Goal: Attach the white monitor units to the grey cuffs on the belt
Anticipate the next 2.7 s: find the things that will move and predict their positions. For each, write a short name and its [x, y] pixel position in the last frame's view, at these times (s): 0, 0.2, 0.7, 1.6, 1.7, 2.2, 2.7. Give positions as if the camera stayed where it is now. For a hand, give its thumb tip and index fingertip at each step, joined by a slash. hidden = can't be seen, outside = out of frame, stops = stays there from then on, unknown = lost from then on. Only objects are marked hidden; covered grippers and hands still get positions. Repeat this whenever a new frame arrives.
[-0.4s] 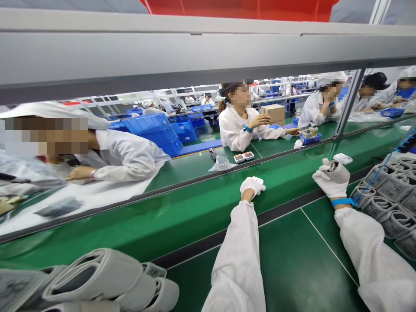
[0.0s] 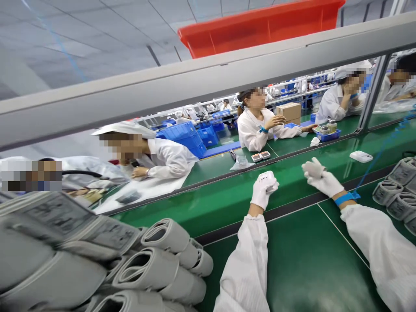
grey rolled cuff: [313, 170] [283, 190] [295, 190] [287, 193] [287, 197] stops
white monitor unit: [267, 180] [269, 196] [274, 203] [270, 201] [276, 202] [272, 203] [269, 204]
left hand: [261, 174]/[267, 173] [275, 194]/[271, 185] [273, 197]/[271, 185] [269, 192]/[274, 190] [277, 197]/[278, 190] [276, 198]/[276, 193] [260, 187]/[276, 192]
right hand: [314, 171]/[311, 159] [286, 195]/[279, 177] [299, 182]/[285, 185] [284, 202]/[286, 183] [282, 207]/[285, 186] [281, 210]/[281, 184] [281, 206]/[283, 183]

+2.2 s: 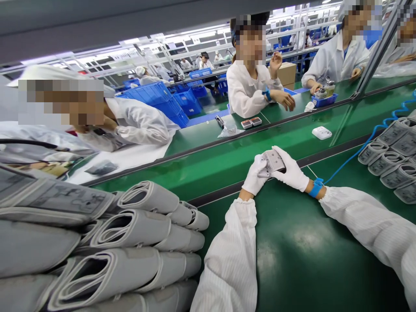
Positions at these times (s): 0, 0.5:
left hand: [268, 161]/[267, 157] [251, 151]/[267, 157]

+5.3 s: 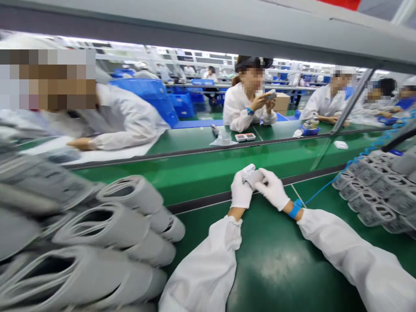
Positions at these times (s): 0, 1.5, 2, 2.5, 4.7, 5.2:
grey rolled cuff: [255, 179] hidden [202, 199] stops
white monitor unit: [248, 172] hidden [197, 183] stops

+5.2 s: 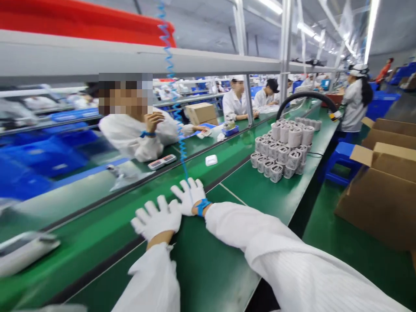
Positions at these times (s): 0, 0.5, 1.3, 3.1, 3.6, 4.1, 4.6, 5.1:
white monitor unit: [211, 159] [211, 159] [211, 159] [140, 191] [163, 200] [187, 210] [212, 221] [214, 229]
right hand: [172, 202]/[172, 188] [173, 199]/[173, 184] [172, 194]/[175, 175] [144, 184]/[159, 185] unknown

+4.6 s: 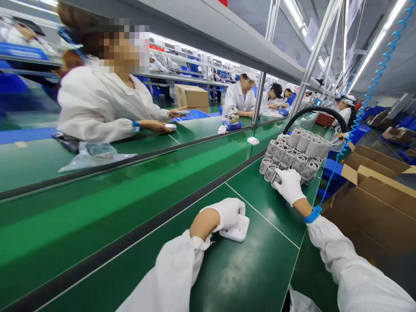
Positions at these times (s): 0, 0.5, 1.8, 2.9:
white monitor unit: [235, 228] [235, 238] stops
grey rolled cuff: hidden hidden [216, 206] [187, 205]
grey rolled cuff: hidden hidden [202, 226] [166, 222]
left hand: [245, 220]/[241, 217] [224, 211]/[218, 194] [218, 213]/[204, 209] [167, 215]/[172, 203]
right hand: [275, 183]/[274, 173] [215, 207]/[213, 202] [222, 190]/[223, 187] [225, 198]/[226, 186]

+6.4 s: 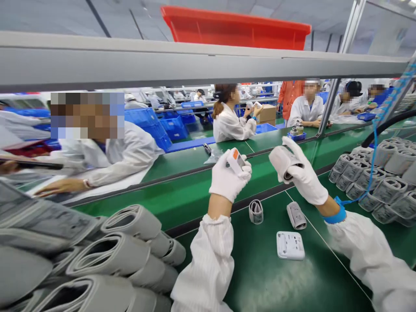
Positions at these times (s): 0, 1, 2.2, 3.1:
grey rolled cuff: [283, 163] [255, 164] [250, 168] [249, 170]
left hand: [233, 153]/[240, 155] [253, 165]/[245, 153] unknown
right hand: [285, 169]/[282, 142] [253, 174]/[250, 147] [237, 186]/[247, 146] [239, 186]/[242, 148]

